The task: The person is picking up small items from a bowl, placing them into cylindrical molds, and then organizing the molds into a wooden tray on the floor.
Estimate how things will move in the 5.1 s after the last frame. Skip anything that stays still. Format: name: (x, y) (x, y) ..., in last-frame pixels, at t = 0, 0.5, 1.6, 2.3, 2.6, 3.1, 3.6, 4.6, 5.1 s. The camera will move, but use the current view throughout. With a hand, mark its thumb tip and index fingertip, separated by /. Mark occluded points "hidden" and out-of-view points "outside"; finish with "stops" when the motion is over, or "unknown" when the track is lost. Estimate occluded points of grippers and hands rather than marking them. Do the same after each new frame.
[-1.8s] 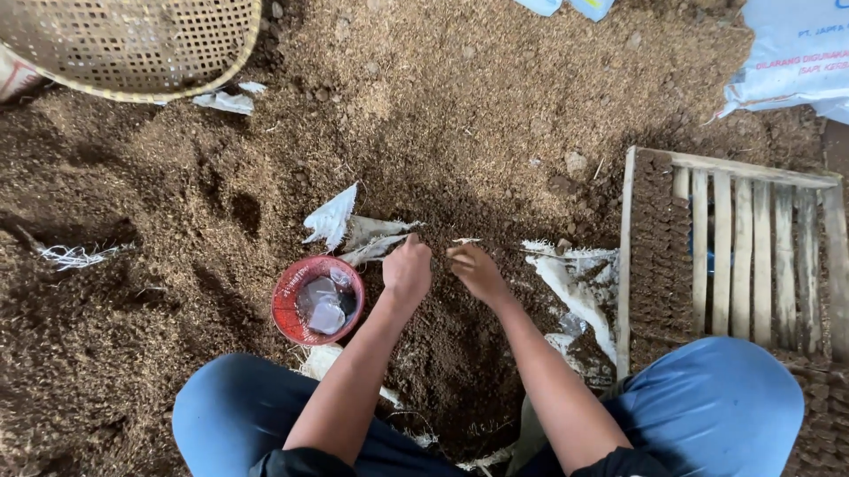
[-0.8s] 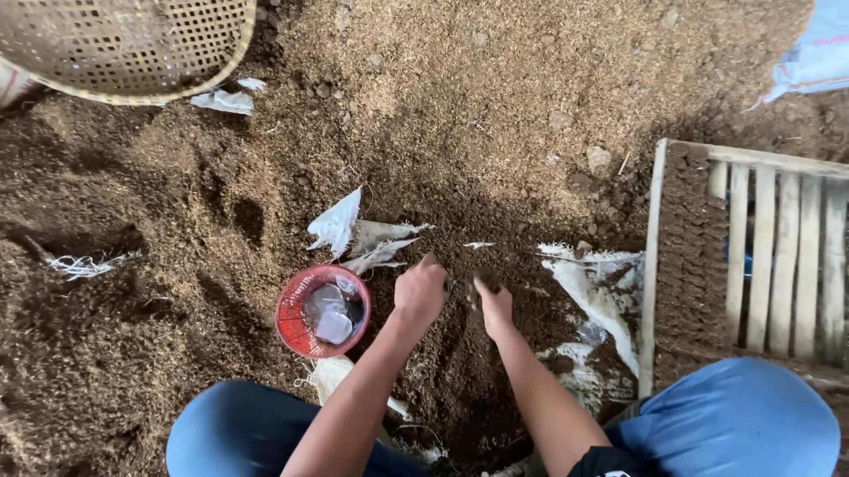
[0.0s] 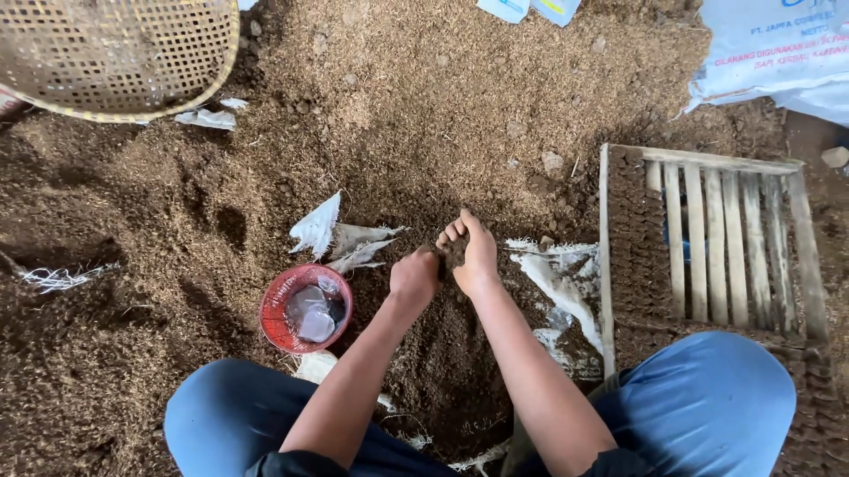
left hand: (435, 280)/(429, 274) (425, 275)/(427, 274) (432, 279)/(427, 268) (427, 275)/(425, 275) (428, 274)/(424, 272) (414, 273)/(417, 276) (425, 278)/(423, 276) (433, 273)/(430, 274) (426, 273)/(424, 272)
right hand: (464, 207)/(465, 233) (440, 267)/(440, 255) (450, 296)/(470, 282) (425, 272)/(430, 258) (429, 268)/(431, 259) (440, 297)/(450, 279) (445, 287)/(443, 309) (463, 214)/(460, 244) (429, 275)/(434, 260)

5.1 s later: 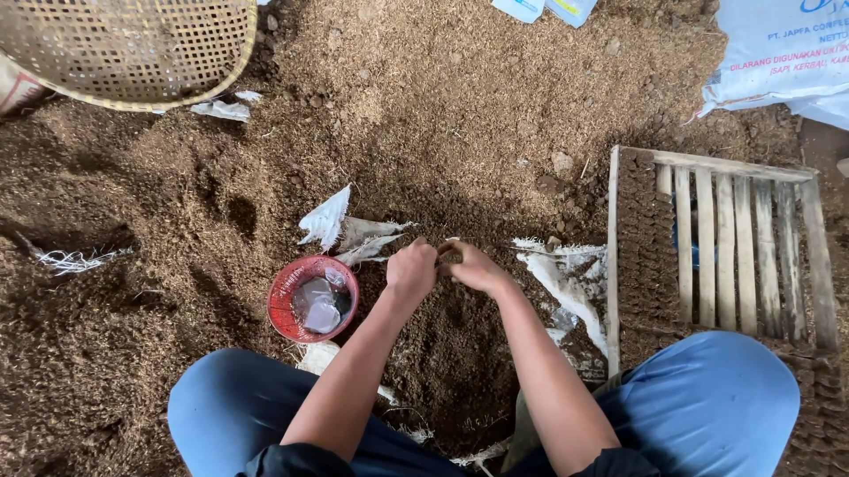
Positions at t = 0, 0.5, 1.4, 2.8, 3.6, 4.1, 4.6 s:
small clear plastic seedling tube: (439, 262) (439, 266) (417, 257) (439, 258) (440, 256) (440, 252) (437, 246)
left hand: (430, 268)/(427, 267) (432, 269)/(427, 273) (404, 265)/(412, 269) (432, 269)/(431, 271) (432, 260)/(436, 258) (432, 248)/(431, 256) (429, 246)/(432, 251)
right hand: (432, 270)/(438, 255) (431, 270)/(431, 261) (430, 315)/(427, 301) (477, 197)/(465, 232) (442, 242)/(439, 245) (442, 254)/(437, 253) (438, 244)/(444, 240)

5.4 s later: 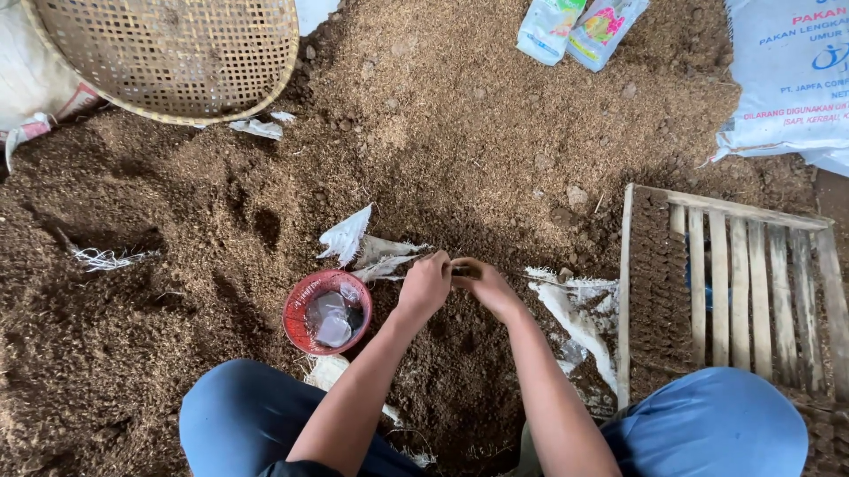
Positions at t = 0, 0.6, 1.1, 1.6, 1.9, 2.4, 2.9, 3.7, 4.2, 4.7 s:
small clear plastic seedling tube: (452, 273) (455, 273) (452, 270) (458, 272) (457, 273) (457, 272) (456, 268) (456, 274) (444, 270) (433, 267)
left hand: (445, 268)/(446, 273) (448, 269)/(447, 274) (445, 263)/(448, 273) (452, 269)/(450, 271) (449, 271)/(449, 276) (450, 275)/(449, 277) (448, 270)/(448, 274) (470, 285)/(465, 263) (460, 278)/(452, 258) (448, 281)/(445, 256)
right hand: (447, 276)/(450, 267) (451, 274)/(455, 269) (450, 274)/(451, 268) (450, 276)/(453, 271) (449, 274)/(452, 269) (455, 272)/(457, 269) (460, 268)/(465, 267) (464, 265)/(467, 261) (461, 278)/(459, 281) (428, 379)/(430, 368)

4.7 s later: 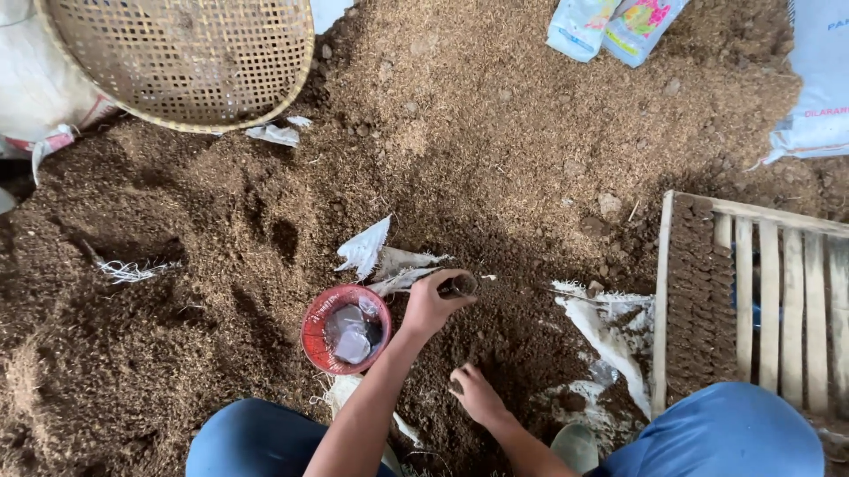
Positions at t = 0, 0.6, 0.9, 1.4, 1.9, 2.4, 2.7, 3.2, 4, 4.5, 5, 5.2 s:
small clear plastic seedling tube: (458, 286) (479, 289) (487, 292) (485, 291) (484, 291) (484, 291) (484, 290) (483, 290) (476, 287) (489, 298) (485, 298) (479, 291)
left hand: (473, 302)/(470, 274) (500, 300)/(488, 275) (503, 305)/(495, 281) (500, 303)/(493, 278) (499, 302)/(490, 277) (496, 301)/(489, 276) (498, 301)/(491, 276) (496, 301)/(490, 276) (492, 296)/(487, 267) (504, 311)/(500, 282) (503, 314)/(499, 284) (492, 303)/(489, 276)
right hand: (451, 392)/(453, 381) (544, 213)/(538, 243) (552, 202)/(543, 237) (540, 202)/(532, 237) (536, 204)/(526, 239) (526, 210)/(519, 237) (527, 210)/(525, 238) (528, 212)/(527, 237) (487, 279)/(511, 282) (530, 215)/(527, 249) (515, 224)/(516, 254) (494, 260)/(514, 285)

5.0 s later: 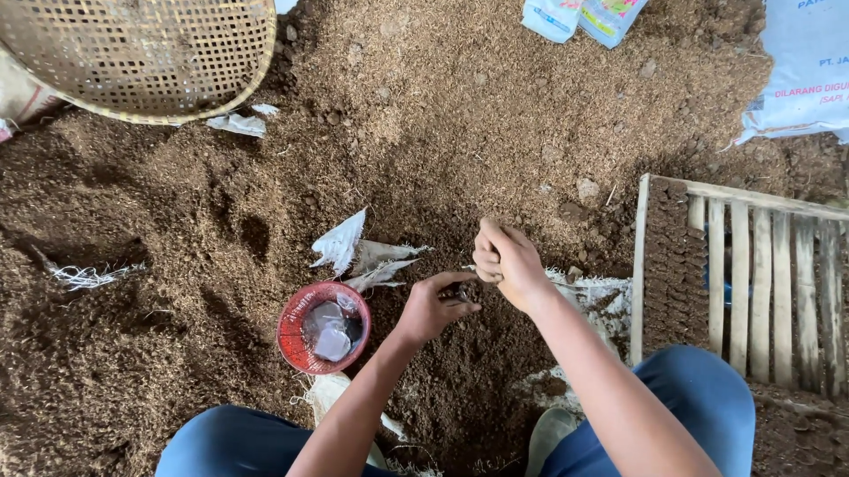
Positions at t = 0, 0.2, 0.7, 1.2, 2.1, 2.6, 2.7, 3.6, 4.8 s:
small clear plastic seedling tube: (459, 293) (452, 286) (459, 293) (458, 291) (450, 285) (452, 283) (450, 283) (444, 279) (470, 291)
left hand: (478, 309)/(473, 278) (466, 298)/(462, 270) (479, 307)/(475, 276) (481, 305)/(477, 273) (471, 299)/(460, 269) (468, 290)/(458, 262) (467, 291)/(459, 263) (460, 291)/(454, 262) (488, 309)/(480, 277)
right hand: (486, 216)/(489, 247) (467, 254)/(487, 279) (494, 214)/(498, 250) (486, 216)/(481, 246) (446, 283)/(457, 255) (454, 248)/(453, 251) (462, 260)/(461, 262) (432, 310)/(436, 305) (519, 216)/(511, 238)

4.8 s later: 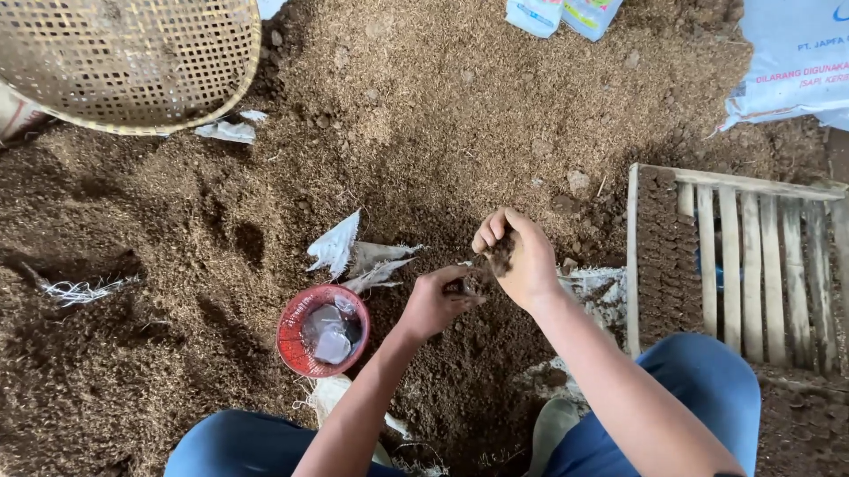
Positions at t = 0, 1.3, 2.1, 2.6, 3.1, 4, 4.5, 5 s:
small clear plastic seedling tube: (464, 288) (449, 282) (444, 280) (447, 276) (464, 281) (457, 275) (457, 273) (476, 276)
left hand: (484, 305)/(473, 273) (462, 290)/(459, 259) (458, 290)/(452, 261) (459, 284)/(449, 258) (485, 294)/(472, 264) (476, 283)/(466, 249) (475, 278)/(464, 251) (486, 280)/(468, 255)
right hand: (508, 211)/(502, 233) (447, 285)/(458, 260) (459, 333)/(461, 321) (488, 224)/(481, 253) (506, 198)/(494, 237) (468, 242)/(471, 231) (456, 265)/(454, 249) (486, 308)/(484, 257)

